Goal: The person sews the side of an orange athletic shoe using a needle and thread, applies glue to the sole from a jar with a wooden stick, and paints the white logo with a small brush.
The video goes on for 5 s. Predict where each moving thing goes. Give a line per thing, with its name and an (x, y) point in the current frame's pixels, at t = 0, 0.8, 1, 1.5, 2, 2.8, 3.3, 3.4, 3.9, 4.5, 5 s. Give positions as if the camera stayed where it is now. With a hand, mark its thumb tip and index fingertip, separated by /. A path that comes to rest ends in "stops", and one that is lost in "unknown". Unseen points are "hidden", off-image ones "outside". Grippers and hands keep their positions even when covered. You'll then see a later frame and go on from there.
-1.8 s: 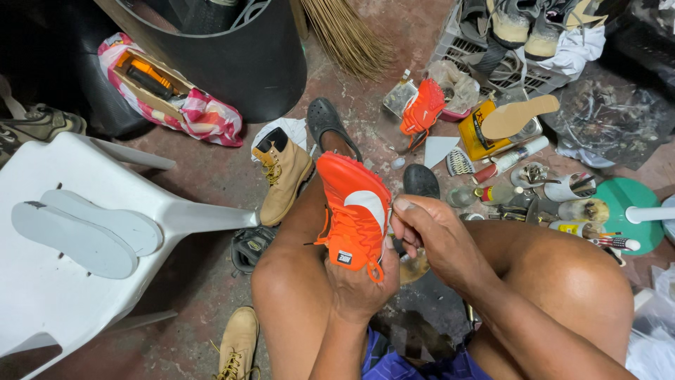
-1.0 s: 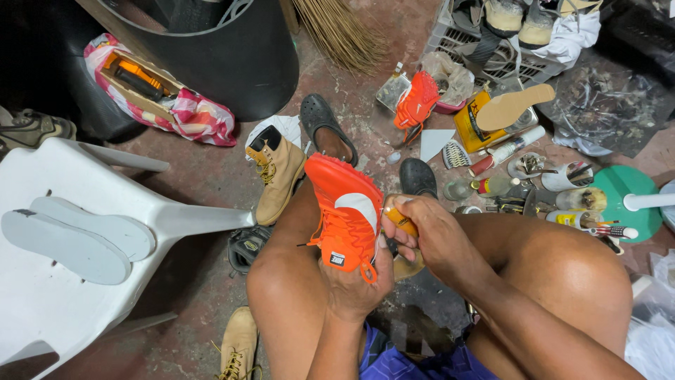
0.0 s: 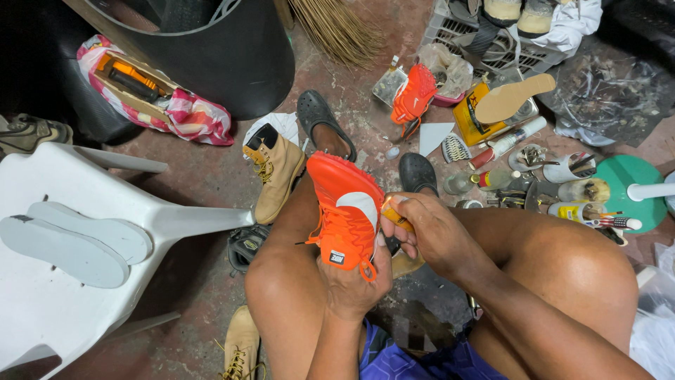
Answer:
orange athletic shoe with white logo: (345, 213) (343, 202) (346, 204) (361, 211) (349, 212) (357, 210) (360, 197) (366, 190) (400, 187) (380, 190) (351, 244)
orange-handled stitching awl: (395, 215) (383, 226) (424, 195) (508, 153) (417, 198) (393, 208) (411, 190) (417, 185) (441, 168) (424, 180) (386, 213)
left hand: (378, 234)/(383, 224) (363, 233)/(366, 217) (365, 228)/(370, 225) (340, 233)/(351, 200) (307, 231)/(340, 204) (327, 239)/(351, 204) (394, 239)/(387, 215) (389, 244)/(378, 221) (314, 215)/(300, 207) (325, 223)/(313, 208) (346, 222)/(297, 184)
right hand: (400, 199)/(394, 233) (384, 230)/(365, 187) (409, 204)/(399, 180) (495, 165)/(475, 168) (414, 205)/(405, 213) (401, 192)/(396, 224) (381, 209)/(398, 195) (386, 198)/(405, 193) (429, 175)/(408, 161) (398, 200)/(410, 187) (366, 233)/(378, 225)

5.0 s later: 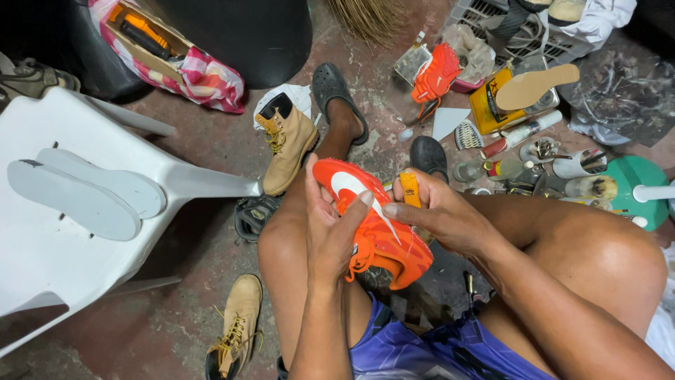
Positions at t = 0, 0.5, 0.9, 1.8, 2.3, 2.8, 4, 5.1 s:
orange athletic shoe with white logo: (371, 220) (368, 216) (345, 232) (340, 218) (354, 216) (366, 221) (396, 216) (442, 300)
orange-handled stitching awl: (409, 190) (622, 142) (527, 261) (456, 281) (456, 281) (456, 281) hidden hidden
glass glue jar: (478, 193) (478, 193) (478, 193) (478, 193) (478, 193) (478, 193) (478, 193) (554, 214)
white jar lid: (480, 192) (480, 192) (480, 192) (480, 192) (480, 192) (480, 192) (480, 192) (575, 232)
left hand: (369, 196)/(317, 154) (364, 189)/(316, 153) (333, 200)/(324, 169) (334, 185)/(335, 168) (347, 186)/(342, 166) (371, 201)/(341, 156) (404, 211)/(364, 156) (442, 255)/(414, 206)
right hand: (388, 209)/(400, 202) (592, 163)/(575, 159) (524, 269)/(518, 267) (450, 347)/(456, 356) (446, 354)/(451, 355) (467, 317)/(472, 313) (455, 216)/(471, 197) (559, 241)/(587, 222)

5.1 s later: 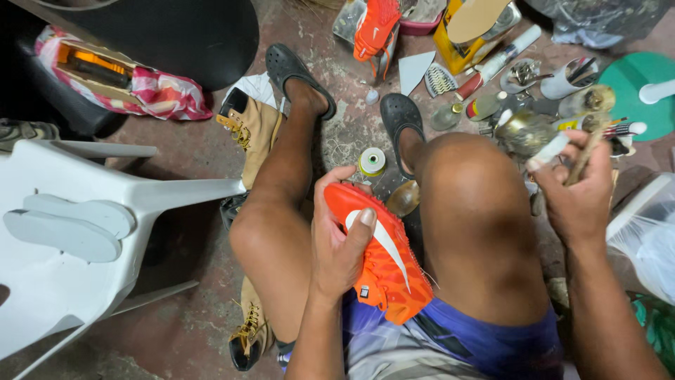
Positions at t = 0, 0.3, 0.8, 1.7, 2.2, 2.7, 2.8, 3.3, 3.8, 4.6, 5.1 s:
orange athletic shoe with white logo: (382, 251) (353, 311) outside outside (296, 370) (287, 365) (291, 366) (340, 354) (360, 366) stops
glass glue jar: (525, 137) (488, 187) (360, 250) (348, 266) (363, 266) stops
white jar lid: (548, 152) (532, 195) (360, 256) (348, 271) (419, 208) (513, 219) (512, 224) hidden hidden hidden hidden
wooden glue stick: (586, 153) (506, 185) (341, 252) (327, 275) (440, 213) (499, 220) (510, 222) (554, 227) (417, 278) (396, 317) (393, 314)
left hand: (370, 213)/(350, 171) (332, 265)/(313, 223) outside/(244, 324) (268, 366)/(252, 318) (274, 332)/(261, 291) (242, 332)/(285, 274) (248, 334)/(287, 273) (327, 323)/(314, 258) (364, 341)/(345, 266) (375, 335)/(337, 272) (368, 333)/(342, 270)
right hand: (535, 165)/(564, 137) (506, 207)/(519, 166) (344, 280)/(358, 237) (345, 297)/(334, 251) (419, 240)/(408, 186) (497, 232)/(505, 205) (494, 234)/(501, 209) (490, 258)/(488, 251) (390, 323)/(393, 318) (390, 335)/(386, 309) (389, 333)/(380, 306)

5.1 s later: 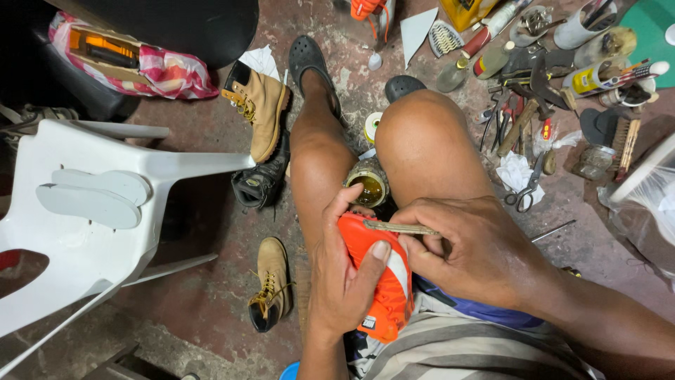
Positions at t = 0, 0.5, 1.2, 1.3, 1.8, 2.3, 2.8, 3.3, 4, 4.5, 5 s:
orange athletic shoe with white logo: (380, 274) (333, 294) (313, 289) (314, 290) (318, 288) (328, 274) (317, 275) (315, 276) (327, 267) (334, 263) (334, 267)
wooden glue stick: (406, 228) (529, 165) (545, 165) (548, 165) (559, 164) (517, 201) (395, 210) (440, 252) (395, 280) (395, 262) (464, 257)
left hand: (382, 244)/(353, 187) (280, 261)/(327, 197) (255, 252)/(324, 211) (255, 253)/(323, 213) (257, 239)/(322, 199) (308, 235)/(282, 206) (322, 256)/(257, 205) (313, 253)/(251, 208) (325, 242)/(260, 205) (336, 242)/(271, 206) (332, 244)/(274, 204)
right hand: (403, 246)/(393, 223) (500, 190)/(486, 191) (504, 186)/(501, 187) (502, 186)/(498, 188) (539, 171)/(509, 191) (498, 200)/(497, 191) (381, 217)/(385, 208) (416, 247)/(418, 241) (372, 264)/(365, 256) (367, 255)/(364, 245) (426, 244)/(426, 231)

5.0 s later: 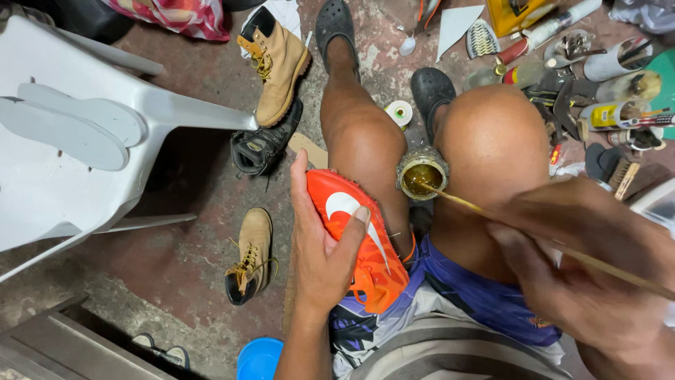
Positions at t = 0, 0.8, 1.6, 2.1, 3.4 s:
wooden glue stick: (548, 243) (486, 260) (437, 255) (439, 242) (445, 248)
right hand: (496, 223)/(500, 208) (441, 237)/(456, 224) (412, 231)/(414, 220) (411, 224)/(413, 213) (419, 230)/(419, 216)

